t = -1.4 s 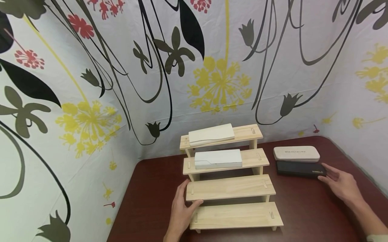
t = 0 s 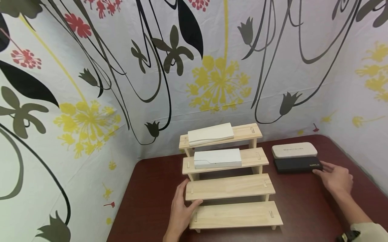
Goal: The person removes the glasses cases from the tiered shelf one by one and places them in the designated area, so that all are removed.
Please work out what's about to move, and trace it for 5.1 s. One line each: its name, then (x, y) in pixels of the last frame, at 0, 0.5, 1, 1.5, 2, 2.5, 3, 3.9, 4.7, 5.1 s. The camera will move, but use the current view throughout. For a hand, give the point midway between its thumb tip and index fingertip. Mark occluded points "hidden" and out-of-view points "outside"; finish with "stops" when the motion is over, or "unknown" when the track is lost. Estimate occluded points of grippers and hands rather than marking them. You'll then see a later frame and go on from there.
right hand: (324, 166) (325, 166) (324, 165) (326, 165) (325, 160) (303, 151) (280, 149) (257, 156) (245, 154) (242, 155)

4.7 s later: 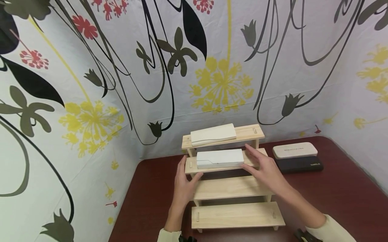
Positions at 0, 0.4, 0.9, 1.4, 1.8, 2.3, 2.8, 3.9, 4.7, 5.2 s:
white rectangular glasses case: (220, 158) (220, 158) (221, 158) (221, 158) (223, 159) (223, 160) (225, 160) (243, 160) (248, 160) (258, 161)
right hand: (247, 155) (245, 155) (246, 156) (244, 156) (245, 157) (246, 158) (248, 159) (266, 161) (272, 160) (284, 161)

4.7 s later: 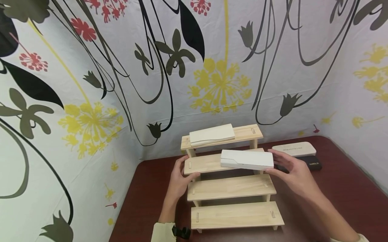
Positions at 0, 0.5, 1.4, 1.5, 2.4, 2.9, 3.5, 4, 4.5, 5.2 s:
white rectangular glasses case: (247, 160) (256, 160) (286, 161) (290, 161) (304, 164) (305, 168) (302, 174) (302, 178) (303, 182) (305, 183)
right hand: (270, 160) (282, 160) (316, 165) (320, 166) (335, 169) (334, 171) (329, 176) (327, 179) (327, 182) (329, 182)

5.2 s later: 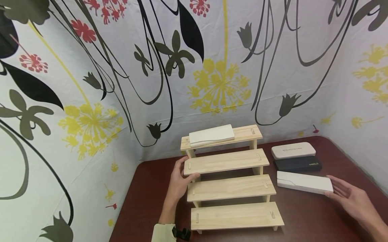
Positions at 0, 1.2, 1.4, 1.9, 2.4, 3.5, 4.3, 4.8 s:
right hand: (329, 182) (330, 182) (330, 181) (330, 179) (329, 179) (331, 178) (332, 178) (334, 170)

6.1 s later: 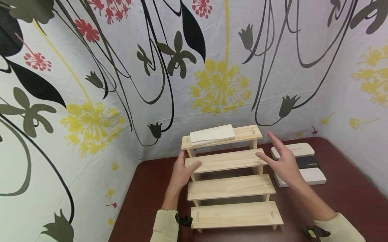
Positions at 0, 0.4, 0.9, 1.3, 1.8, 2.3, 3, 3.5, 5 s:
left hand: (198, 152) (198, 150) (191, 145) (192, 142) (194, 140) stops
right hand: (267, 142) (257, 139) (252, 133) (248, 131) (238, 130) (233, 130) stops

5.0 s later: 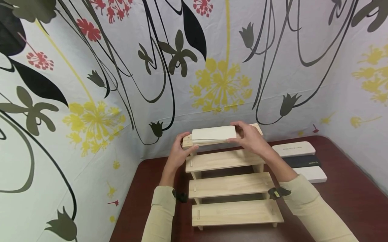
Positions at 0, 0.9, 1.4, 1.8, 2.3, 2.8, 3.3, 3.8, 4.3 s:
cream glasses case with wavy flap: (214, 134) (214, 134) (214, 135) (215, 135) (217, 136) (224, 137) (237, 142) (246, 149) (250, 154)
right hand: (233, 132) (233, 133) (233, 133) (234, 134) (237, 136) (244, 138) (259, 144) (269, 152) (272, 157)

